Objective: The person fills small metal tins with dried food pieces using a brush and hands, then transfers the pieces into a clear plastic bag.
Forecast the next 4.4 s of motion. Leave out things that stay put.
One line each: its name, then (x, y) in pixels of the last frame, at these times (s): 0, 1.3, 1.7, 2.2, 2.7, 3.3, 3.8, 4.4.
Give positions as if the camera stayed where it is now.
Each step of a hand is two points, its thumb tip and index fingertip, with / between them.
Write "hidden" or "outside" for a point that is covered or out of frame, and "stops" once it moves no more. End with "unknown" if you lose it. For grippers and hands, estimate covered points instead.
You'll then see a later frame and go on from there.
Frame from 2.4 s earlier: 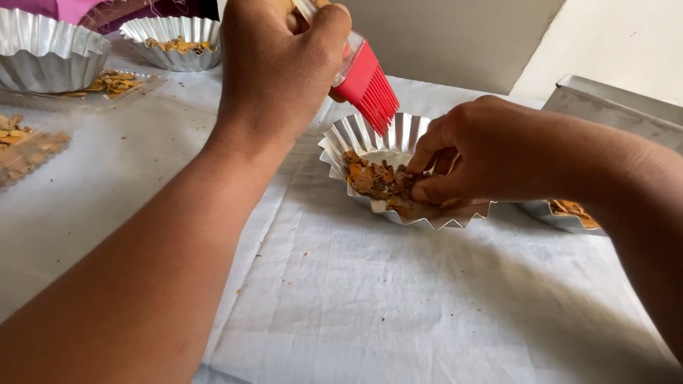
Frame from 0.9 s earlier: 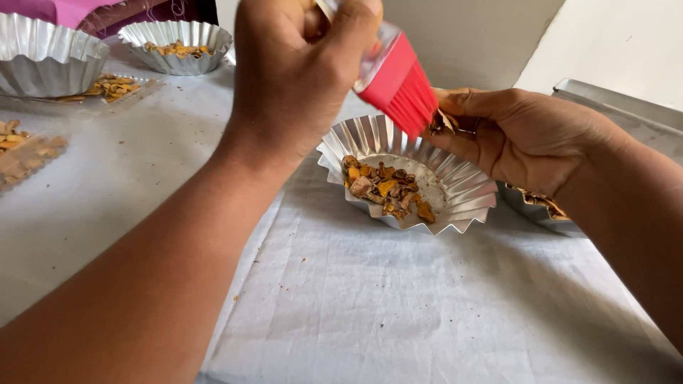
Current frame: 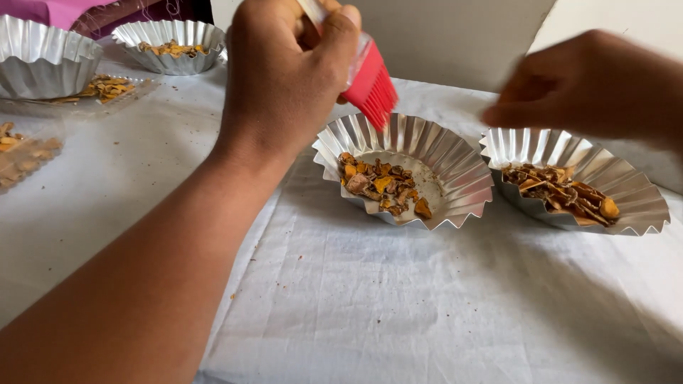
red silicone brush with clear handle: (359, 62) (350, 76) (361, 40) (369, 47) (361, 60) (340, 98) (360, 116) (360, 100)
bunch of dried orange-brown food pieces: (559, 193) (405, 183) (428, 118) (430, 115) (575, 198) (575, 198) (575, 198) (408, 178)
left hand: (348, 17)/(314, 74) (332, 41)/(298, 76) outside/(344, 22) outside/(339, 43) (336, 11)/(306, 63) (342, 63)/(326, 87) (367, 80)/(345, 100) (351, 47)/(320, 69)
right hand: (487, 132)/(505, 133) (408, 187)/(409, 191) (434, 99)/(416, 101) (429, 91)/(411, 91) (536, 69)/(528, 78) (432, 199)/(429, 167) (425, 202)/(419, 177) (392, 202)/(407, 221)

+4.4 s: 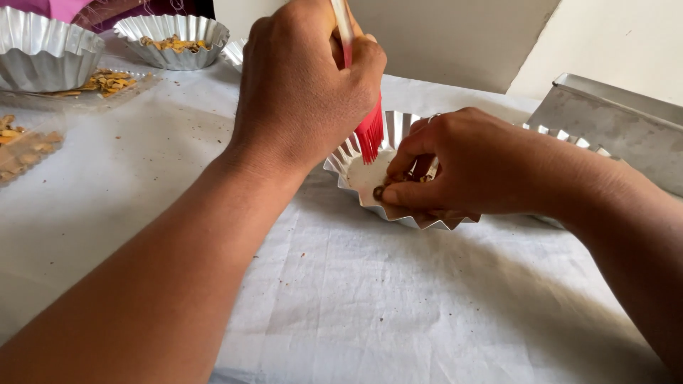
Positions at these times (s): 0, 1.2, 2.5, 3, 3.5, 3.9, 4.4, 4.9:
red silicone brush with clear handle: (363, 98) (373, 67) (354, 102) (428, 130) (376, 96) (352, 80) (325, 52) (328, 52)
bunch of dried orange-brown food pieces: (411, 177) (450, 121) (561, 190) (561, 190) (561, 190) hidden hidden hidden
left hand: (355, 45)/(323, 66) (359, 5)/(347, 55) (355, 58)/(329, 69) (441, 91)/(417, 113) (389, 61)/(342, 81) (358, 46)/(307, 67) (303, 13)/(265, 37) (301, 8)/(260, 29)
right hand: (394, 201)/(408, 220) (448, 121)/(416, 118) (526, 125)/(525, 135) (494, 119)/(487, 131) (454, 112)/(448, 113) (408, 152)/(395, 153) (363, 179)/(372, 166) (384, 178)/(382, 143)

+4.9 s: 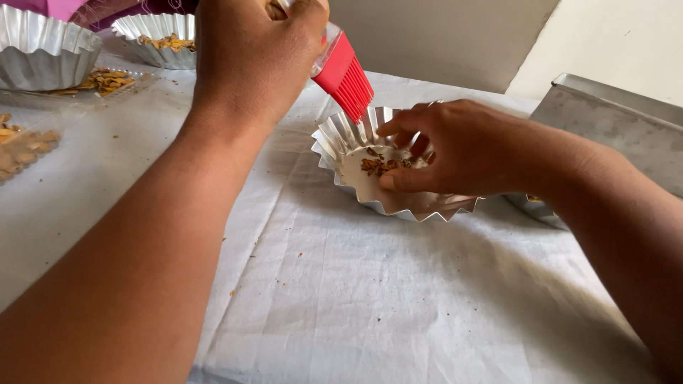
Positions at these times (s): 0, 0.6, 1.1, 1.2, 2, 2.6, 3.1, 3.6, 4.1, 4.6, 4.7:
red silicone brush with clear handle: (329, 53) (348, 69) (363, 43) (354, 49) (380, 121) (336, 85) (335, 112) (333, 116) (335, 117) (351, 53) (372, 67)
bunch of dried orange-brown food pieces: hidden (387, 168) (428, 101) (427, 98) (559, 191) hidden hidden hidden hidden (423, 121) (426, 118)
left hand: (303, 8)/(261, 29) (330, 33)/(288, 55) outside/(312, 30) outside/(300, 28) (396, 106)/(386, 126) (327, 46)/(300, 62) (323, 79)/(286, 65) (327, 86)/(289, 73) (327, 85)/(289, 73) (342, 16)/(311, 33) (363, 8)/(327, 30)
right hand: (385, 180)/(383, 145) (403, 170)/(385, 171) (430, 93)/(418, 90) (434, 91)/(421, 87) (490, 128)/(492, 133) (382, 196)/(355, 190) (409, 211)/(405, 210) (425, 176)/(413, 190) (414, 207)/(397, 231) (433, 126)/(419, 120) (440, 109)/(425, 106)

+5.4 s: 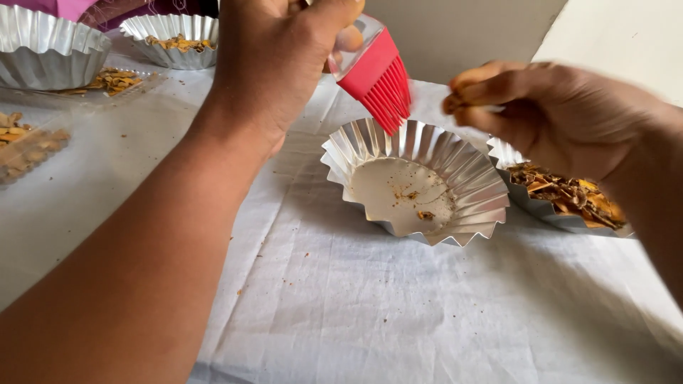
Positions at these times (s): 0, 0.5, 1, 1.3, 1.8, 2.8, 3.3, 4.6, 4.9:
red silicone brush with clear handle: (361, 53) (373, 78) (376, 70) (355, 108) (330, 115) (64, 82) (125, 3) (210, 150) (210, 150)
large fluted metal tin: (414, 182) (414, 182) (414, 182) (407, 182) (383, 187) (136, 133) (192, 145) stops
large fluted metal tin: (566, 192) (566, 192) (566, 192) (566, 192) (566, 192) (575, 181) (568, 176) (568, 186) (568, 186)
small fluted metal tin: (277, 58) (277, 58) (277, 58) (277, 58) (277, 58) (277, 58) (277, 58) (316, 71) (398, 85)
bunch of dried orange-brown food pieces: (455, 103) (566, 189) stops
left hand: outside/(342, 9) (362, 33)/(345, 58) (353, 30)/(304, 49) (357, 59)/(338, 78) (338, 77)/(343, 89) (86, 79)/(105, 81) (131, 98)/(135, 105) (300, 80)/(296, 81) (372, 85)/(371, 94)
right hand: (482, 100)/(461, 90) (573, 158)/(569, 157) (513, 125)/(504, 120) (456, 143)/(460, 140) (509, 87)/(511, 105) (568, 133)/(578, 149) (572, 140)/(573, 147) (571, 155)/(564, 159) (570, 155)/(563, 158)

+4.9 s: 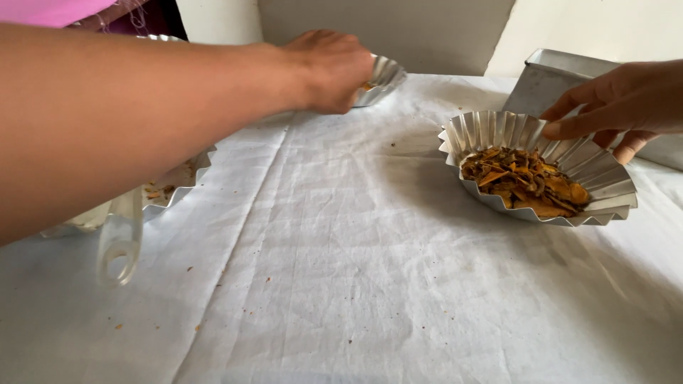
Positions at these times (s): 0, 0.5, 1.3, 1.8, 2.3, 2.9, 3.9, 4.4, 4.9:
large fluted metal tin: (538, 169) (534, 167) (528, 171) (524, 169) (526, 176) (526, 176) (526, 176) (505, 183) (449, 162)
small fluted metal tin: (361, 80) (413, 82) stops
small fluted metal tin: (155, 38) (163, 58) (174, 83) (270, 90) (269, 79) stops
rectangular metal loaf pan: (587, 98) (587, 98) (587, 98) (587, 98) (587, 98) (608, 109) (586, 133) (594, 129) (598, 126)
right hand: (548, 131)/(542, 135) (547, 127)/(541, 131) (544, 131)/(534, 137) (547, 129)/(533, 135) (562, 105)/(551, 118) (589, 93)/(603, 82) (599, 95)/(587, 94) unknown

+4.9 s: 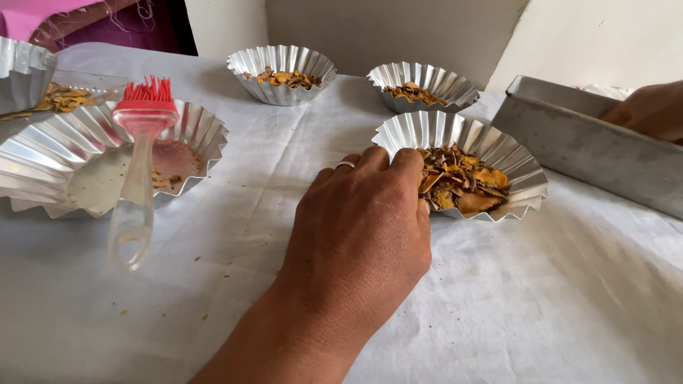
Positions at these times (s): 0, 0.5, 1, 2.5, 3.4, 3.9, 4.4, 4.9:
large fluted metal tin: (460, 166) (459, 169) (456, 167) (445, 170) stops
rectangular metal loaf pan: (592, 143) (583, 116) stops
clear plastic bag: hidden hidden hidden (519, 80) (535, 128) (498, 137) (494, 134) (488, 131)
bunch of dried orange-brown food pieces: (461, 181) (461, 181) (461, 181) (461, 181) (452, 184) (440, 170) (442, 133) (442, 129)
left hand: (409, 198)/(406, 196) (409, 199)/(404, 197) (400, 201)/(404, 194) (469, 38)/(458, 109) (433, 204)/(416, 175) (408, 159)/(413, 158) (431, 130)/(451, 116) (429, 120)/(426, 122)
right hand: (629, 138)/(617, 136) (542, 87)/(528, 95) (505, 118)/(533, 136) (463, 152)/(512, 17) (516, 173)/(498, 78) (482, 184)/(467, 118) (474, 183)/(462, 107) (463, 177)/(456, 91)

